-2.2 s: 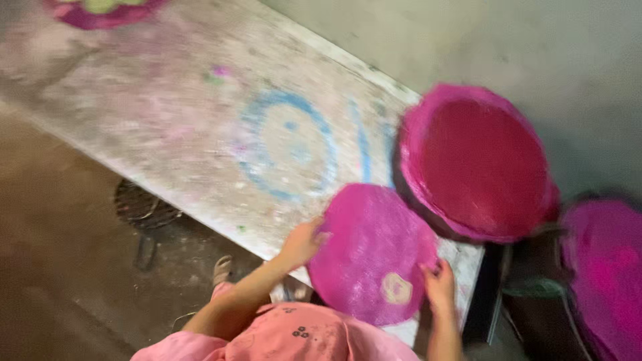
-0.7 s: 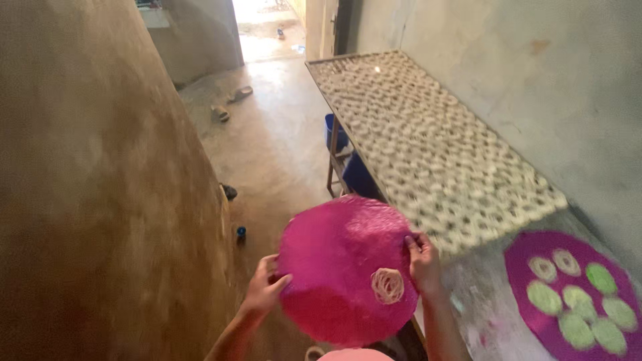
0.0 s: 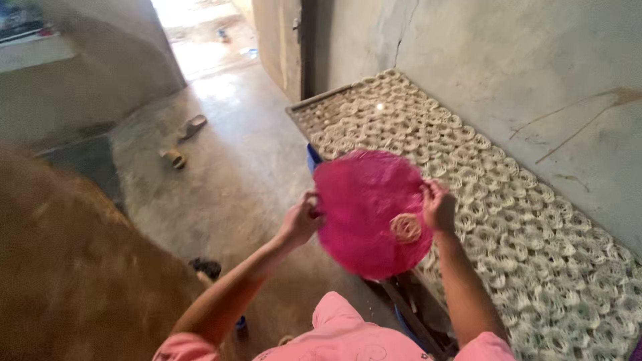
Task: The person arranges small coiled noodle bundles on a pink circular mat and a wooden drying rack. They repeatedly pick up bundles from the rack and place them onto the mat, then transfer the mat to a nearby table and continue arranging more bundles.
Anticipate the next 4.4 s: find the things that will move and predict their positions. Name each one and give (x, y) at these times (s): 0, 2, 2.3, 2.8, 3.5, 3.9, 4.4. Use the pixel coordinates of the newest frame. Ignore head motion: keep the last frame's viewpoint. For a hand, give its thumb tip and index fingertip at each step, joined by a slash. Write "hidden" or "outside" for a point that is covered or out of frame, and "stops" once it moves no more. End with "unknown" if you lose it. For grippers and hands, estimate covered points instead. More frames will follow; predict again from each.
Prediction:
round magenta mat: (371, 213) (387, 164) (387, 164) (387, 164) (398, 194) (426, 222) (489, 306)
round dull pink mat: hidden hidden hidden hidden (374, 143) (380, 167) (393, 169)
coiled noodle bundle: (405, 228) (358, 119) (357, 121) (356, 113) stops
right hand: (424, 185)/(424, 181) (353, 119)/(354, 117) (353, 122)/(353, 118) (410, 189)/(419, 186) (367, 166)/(368, 168) (449, 238)/(460, 242) (492, 267)/(504, 255)

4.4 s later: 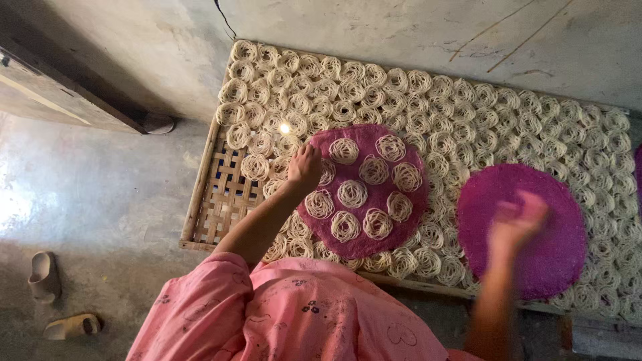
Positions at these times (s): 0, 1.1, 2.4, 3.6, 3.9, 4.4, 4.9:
coiled noodle bundle: (323, 171) (227, 137) (221, 142) stops
coiled noodle bundle: (344, 151) (344, 151) (349, 158) (240, 163) (234, 162) stops
coiled noodle bundle: (320, 204) (320, 204) (331, 215) (172, 194) (173, 191) (219, 182) (260, 201)
left hand: (320, 162)/(318, 155) (187, 193)/(181, 178) (329, 213)/(332, 201) (193, 200)/(187, 185) (195, 197)/(190, 180) (223, 196)/(212, 167) (217, 204)/(218, 181)
right hand: (513, 210)/(522, 196) (232, 130)/(227, 124) (353, 165)/(353, 166) (251, 164)/(245, 152) (248, 164)/(244, 150) (249, 177)/(253, 176) (274, 201)/(274, 197)

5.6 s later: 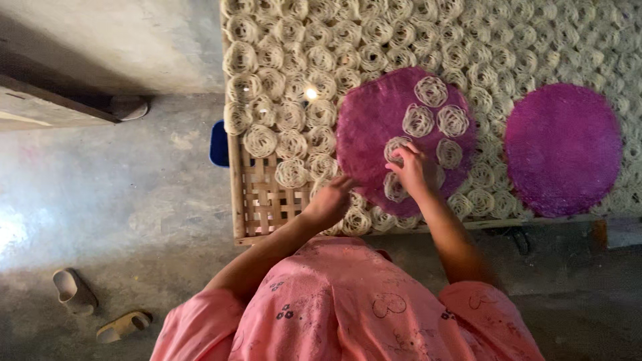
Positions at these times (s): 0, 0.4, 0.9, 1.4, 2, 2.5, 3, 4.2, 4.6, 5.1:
coiled noodle bundle: (397, 150) (402, 146) (441, 136) (298, 199) (296, 197) (296, 197) (296, 197) (296, 197) (296, 197) hidden
coiled noodle bundle: (396, 188) (396, 186) (403, 188) (248, 226) (286, 215) (302, 223) stops
coiled noodle bundle: (427, 173) (427, 173) (427, 173) (427, 173) (427, 173) (427, 173) (431, 180) (492, 189) (340, 160) (263, 159)
coiled noodle bundle: (418, 120) (418, 120) (418, 120) (418, 120) (418, 120) (418, 120) (418, 120) (421, 137) (260, 173) (211, 196)
left hand: (347, 195)/(357, 185) (381, 184)/(383, 167) (392, 190)/(402, 181) (262, 220)/(260, 215) (282, 228)/(285, 217) (266, 225)/(270, 218) (341, 187)/(346, 179) (412, 136)/(410, 128) (259, 181)/(260, 176) (208, 200)/(211, 195)
right hand: (387, 165)/(394, 157) (405, 140)/(407, 143) (439, 130)/(444, 121) (301, 192)/(301, 186) (306, 206)/(302, 207) (312, 223)/(313, 207) (404, 186)/(421, 179) (502, 192)/(504, 184) (350, 157)/(351, 147) (273, 153)/(272, 142)

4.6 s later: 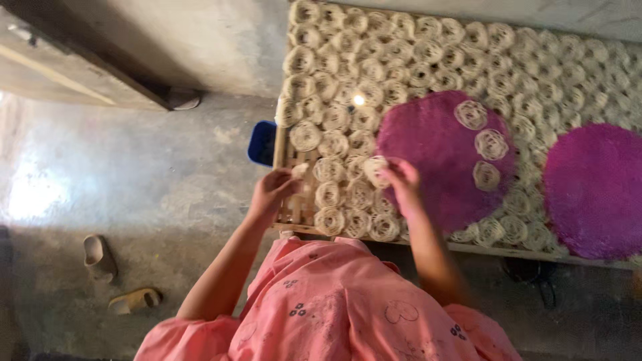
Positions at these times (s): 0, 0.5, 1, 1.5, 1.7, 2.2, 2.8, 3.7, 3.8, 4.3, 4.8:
coiled noodle bundle: (376, 170) (303, 159) (308, 163) stops
coiled noodle bundle: (299, 171) (250, 185) (294, 179) (305, 186) (306, 184) (308, 190) stops
coiled noodle bundle: (487, 175) (487, 175) (487, 175) (487, 175) (487, 175) (487, 175) (495, 177) (310, 214) (307, 213) (305, 220) (305, 220)
left hand: (296, 179)/(297, 175) (246, 189)/(249, 185) (294, 197)/(296, 186) (281, 224)/(285, 208) (275, 222)/(279, 210) (297, 204)/(295, 193) (289, 189)/(290, 187) (263, 205)/(262, 200) (263, 206)/(262, 201) (354, 197)/(361, 189) (461, 131)/(464, 125)
right hand: (385, 170)/(387, 161) (312, 156)/(313, 146) (309, 172)/(302, 179) (314, 181)/(314, 176) (313, 186)/(313, 171) (386, 177)/(393, 166) (498, 176)/(500, 171) (319, 216)/(315, 201) (319, 215)/(315, 198) (472, 159)/(486, 153) (481, 153)/(484, 152)

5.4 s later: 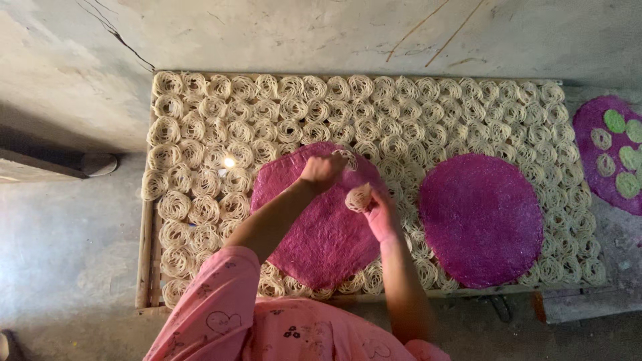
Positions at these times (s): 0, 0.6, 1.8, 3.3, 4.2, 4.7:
round magenta mat: (480, 221) (480, 221) (480, 221) (480, 221) (457, 223) (446, 224)
round dull pink mat: (320, 215) (320, 215) (320, 215) (320, 215) (455, 198) (447, 214)
coiled noodle bundle: (358, 199) (295, 187) (176, 278) hidden hidden hidden
coiled noodle bundle: (344, 159) (174, 149) (174, 243) hidden hidden hidden
left hand: (341, 162)/(340, 162) (192, 154)/(184, 146) (147, 258)/(150, 245) (159, 265)/(158, 257) (220, 261)/(221, 253) (249, 221)/(249, 215)
right hand: (378, 191)/(372, 185) (302, 186)/(301, 179) (174, 234)/(174, 230) (330, 223)/(336, 217) (517, 210)/(526, 211) (516, 228)/(524, 230)

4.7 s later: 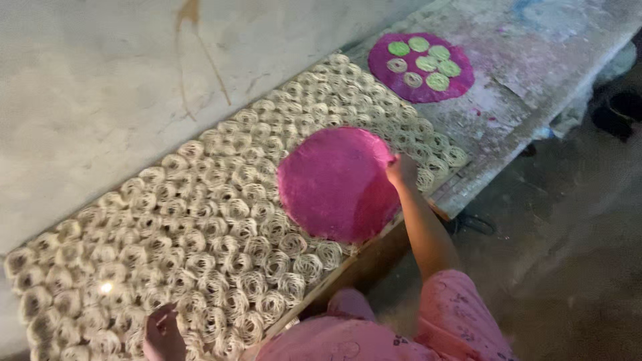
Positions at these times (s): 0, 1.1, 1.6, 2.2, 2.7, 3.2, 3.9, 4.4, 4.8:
round magenta mat: (346, 191) (452, 79) hidden hidden hidden hidden hidden hidden hidden
round dull pink mat: (337, 183) (450, 78) hidden hidden hidden hidden hidden hidden hidden
coiled noodle bundle: (412, 79) hidden hidden hidden (263, 261) outside outside outside (127, 327)
coiled noodle bundle: (397, 65) (397, 65) (397, 65) (358, 50) (240, 257) outside outside outside outside
left hand: (170, 311)/(167, 305) (243, 256)/(236, 250) (239, 254)/(235, 253) (244, 266)/(239, 263) (238, 262)/(243, 245) outside outside outside outside
right hand: (388, 156)/(395, 153) (378, 69)/(378, 66) unknown

